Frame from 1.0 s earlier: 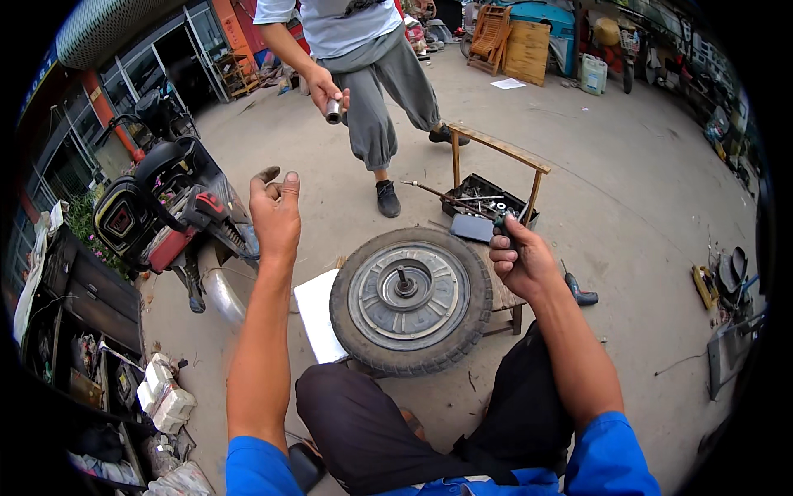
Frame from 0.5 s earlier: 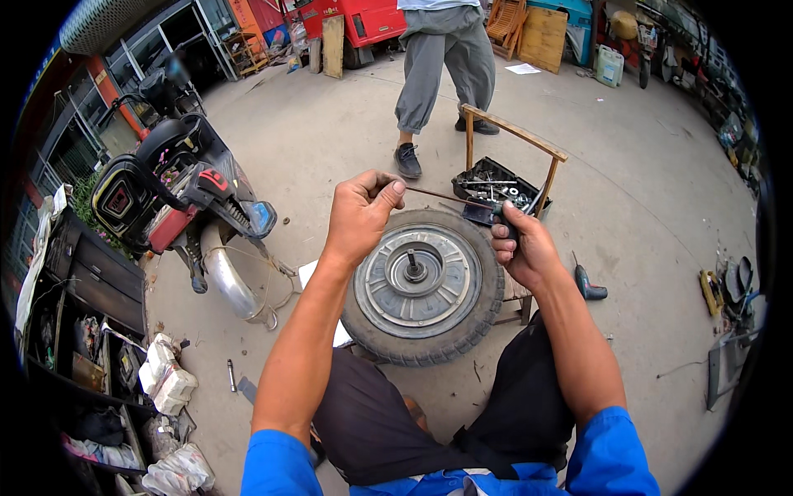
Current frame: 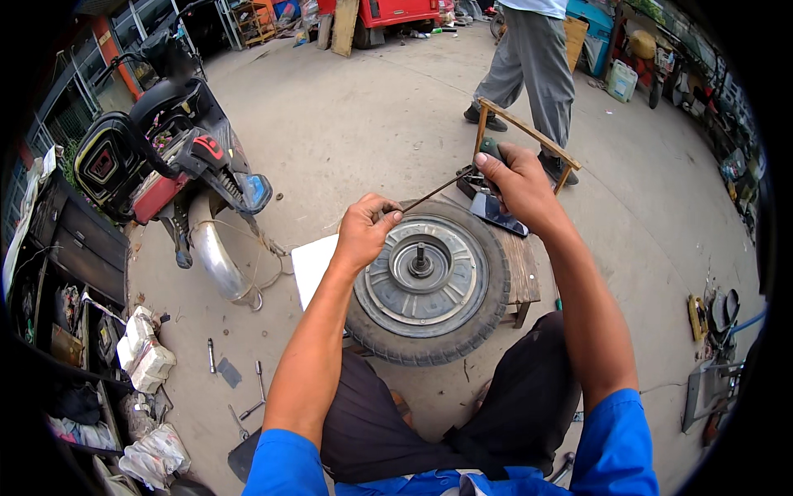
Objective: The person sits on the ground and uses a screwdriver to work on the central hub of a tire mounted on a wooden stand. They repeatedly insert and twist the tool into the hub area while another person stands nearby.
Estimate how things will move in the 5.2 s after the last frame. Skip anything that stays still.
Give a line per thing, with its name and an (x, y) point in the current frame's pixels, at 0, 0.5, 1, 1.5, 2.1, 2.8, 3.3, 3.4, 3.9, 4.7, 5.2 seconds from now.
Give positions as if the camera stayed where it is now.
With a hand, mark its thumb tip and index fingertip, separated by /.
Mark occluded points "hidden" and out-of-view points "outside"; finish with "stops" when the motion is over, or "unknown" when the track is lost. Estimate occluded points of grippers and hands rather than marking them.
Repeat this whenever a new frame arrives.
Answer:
green T-handle hex screwdriver: (458, 177) (397, 183) (384, 191) (378, 196) (379, 193) (381, 192) (383, 188) (386, 187) (379, 190) (381, 187) (385, 193)
left hand: (401, 214)/(398, 211) (390, 232)/(389, 228) (387, 239)/(388, 233) (384, 232)/(383, 227) (389, 226)/(389, 225) (388, 226)/(390, 226) (389, 230)/(390, 227) (389, 231)/(390, 228) (386, 229)/(387, 227) (386, 223)/(388, 221) (390, 222)/(387, 218)
right hand: (479, 158)/(490, 178) (390, 171)/(408, 169) (372, 184)/(392, 181) (373, 193)/(376, 181) (372, 184)/(382, 182) (360, 174)/(383, 182) (364, 168)/(384, 168) (365, 160)/(378, 153) (369, 177)/(387, 179) (373, 176)/(378, 164) (376, 173)/(392, 170)

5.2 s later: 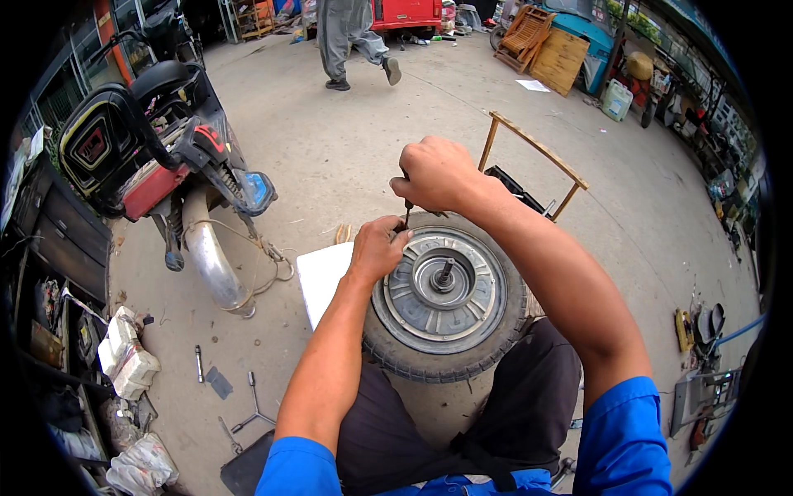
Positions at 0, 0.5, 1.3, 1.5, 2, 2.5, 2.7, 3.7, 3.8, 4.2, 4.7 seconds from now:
right hand: (405, 181)/(420, 180) (415, 174)/(401, 165) (405, 183)/(391, 163) (411, 182)/(406, 171) (411, 165)/(393, 156) (404, 176)/(407, 177) (407, 166)/(401, 153) (400, 190)/(413, 185) stops

